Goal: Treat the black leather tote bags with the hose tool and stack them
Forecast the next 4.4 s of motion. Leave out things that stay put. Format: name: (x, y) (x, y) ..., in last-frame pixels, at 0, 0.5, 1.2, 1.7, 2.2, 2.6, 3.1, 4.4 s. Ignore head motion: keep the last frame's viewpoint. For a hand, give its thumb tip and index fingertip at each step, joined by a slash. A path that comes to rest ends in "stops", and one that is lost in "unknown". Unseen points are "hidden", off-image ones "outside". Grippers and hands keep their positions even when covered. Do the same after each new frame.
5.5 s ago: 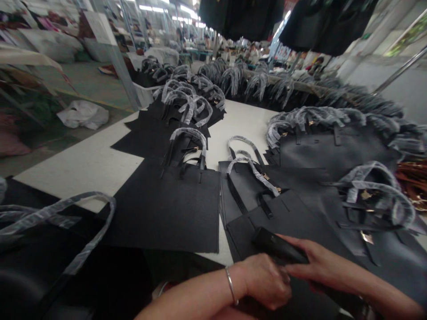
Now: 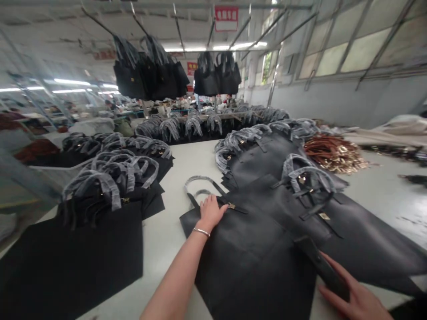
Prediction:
black hose tool: hidden (358, 272) (368, 306) (381, 273) (356, 275) (343, 258) (338, 256) (310, 263)
black leather tote bag: (240, 253) (250, 283) (252, 298) (257, 307) (207, 319) stops
left hand: (227, 207)/(217, 198) (252, 238)/(241, 218) (308, 301)/(300, 266) outside/(318, 287) (322, 319)/(306, 279) (322, 317)/(306, 280) (321, 319)/(308, 284) (276, 299)/(263, 270)

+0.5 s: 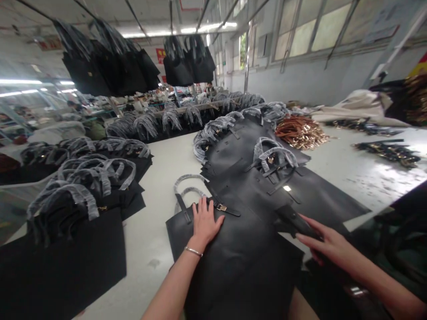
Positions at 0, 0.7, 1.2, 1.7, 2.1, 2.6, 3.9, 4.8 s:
black hose tool: (300, 226) (302, 248) (313, 223) (298, 228) (290, 218) (285, 216) (265, 226) (258, 261)
black leather tote bag: hidden hidden hidden (256, 285) (254, 280) (255, 281) (254, 291) (253, 297)
black leather tote bag: (223, 253) (224, 264) (228, 270) (186, 288) stops
left hand: (225, 217)/(215, 202) (266, 256)/(262, 231) (277, 271)/(273, 244) (274, 265)/(265, 240) (273, 264)/(265, 240) (272, 265)/(266, 243) (242, 260)/(233, 241) (243, 264)/(235, 244)
right hand: (295, 236)/(294, 217) (301, 254)/(301, 255) (306, 229)/(301, 213) (279, 222)/(278, 218) (271, 210)/(274, 213) (274, 212)/(273, 210) (260, 233)/(255, 217) (259, 266)/(251, 244)

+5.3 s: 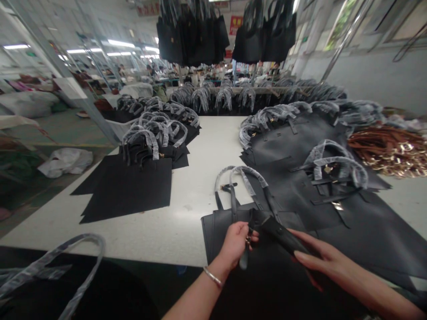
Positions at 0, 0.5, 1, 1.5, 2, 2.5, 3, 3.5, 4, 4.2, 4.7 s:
black hose tool: (280, 236) (279, 246) (280, 236) (266, 220) (255, 227) (243, 212) (230, 223) (228, 224) (216, 220) (207, 219) (208, 206)
black leather tote bag: (264, 271) (264, 273) (263, 269) (261, 266) (262, 266) (261, 263) (259, 256) (258, 253) (256, 253) stops
left hand: (249, 224)/(252, 227) (253, 226)/(255, 231) (254, 244)/(256, 230) (265, 260)/(265, 239) (270, 260)/(273, 251) (271, 261)/(269, 252) (270, 261)/(267, 256) (270, 262)/(267, 256) (270, 261)/(266, 259) stops
right hand: (292, 252)/(283, 231) (283, 249)/(274, 232) (281, 236)/(276, 226) (264, 225)/(261, 213) (255, 229)/(254, 224) (238, 216)/(238, 210) (225, 222)/(230, 226) (224, 223)/(230, 227) (207, 221)/(214, 224) (203, 221)/(210, 224) (202, 210)/(208, 212)

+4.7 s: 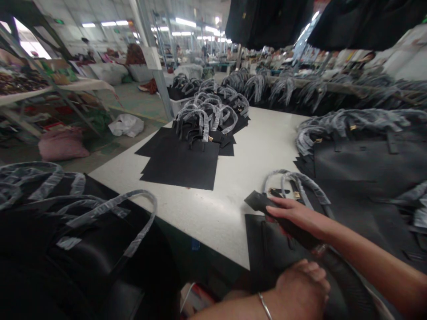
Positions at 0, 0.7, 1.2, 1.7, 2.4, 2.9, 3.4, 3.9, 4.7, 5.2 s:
black hose tool: (269, 208) (272, 225) (288, 233) (305, 219) (289, 235) (310, 213) (383, 286) (355, 277) (333, 262) (352, 266)
black leather tote bag: (307, 276) (306, 273) (307, 280) (307, 282) (302, 284) (305, 286) (310, 297) (324, 302) (325, 304) (320, 296)
left hand: (330, 300)/(323, 295) (328, 304)/(323, 297) (329, 304)/(323, 295) (328, 299)/(324, 295) (326, 299)/(324, 295) (318, 296)/(326, 293) (277, 239)/(270, 226) (292, 243)/(283, 231) (299, 247)/(292, 231) (277, 218)/(280, 205)
right hand: (263, 211)/(264, 214) (266, 222)/(267, 226) (291, 230)/(286, 233) (304, 218)/(294, 215) (282, 228)/(286, 238) (309, 218)/(298, 206) (402, 304)/(372, 270) (381, 306)/(346, 262) (350, 280)/(320, 243) (364, 281)/(342, 250)

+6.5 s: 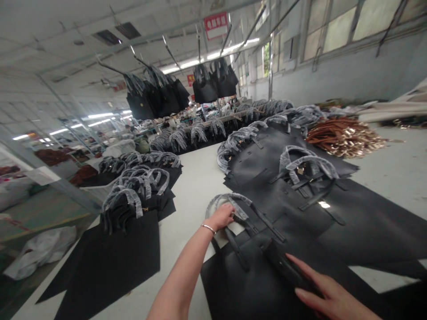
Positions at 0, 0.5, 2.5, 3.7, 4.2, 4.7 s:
black hose tool: (288, 269) (288, 269) (366, 255) (261, 236) (249, 251) (237, 256)
black leather tote bag: (260, 284) (258, 289) (265, 292) (264, 300) (265, 297) (264, 296)
left hand: (232, 218)/(235, 215) (227, 220)/(228, 225) (216, 227)/(216, 223) (281, 299)/(269, 268) (279, 301)/(270, 276) (277, 299)/(271, 283)
right hand: (297, 286)/(286, 255) (297, 286)/(286, 254) (382, 273)/(368, 252) (258, 244)/(257, 232) (244, 256)/(248, 253) (234, 259)/(238, 252)

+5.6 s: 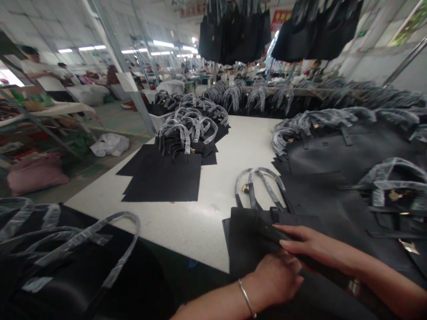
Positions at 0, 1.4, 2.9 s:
black hose tool: (275, 236) hidden (324, 220)
black leather tote bag: (284, 271) (250, 241) (192, 202)
black leather tote bag: (227, 233) hidden (286, 256)
left hand: (306, 281)/(300, 272) (240, 187)/(234, 185) (268, 230)/(263, 211)

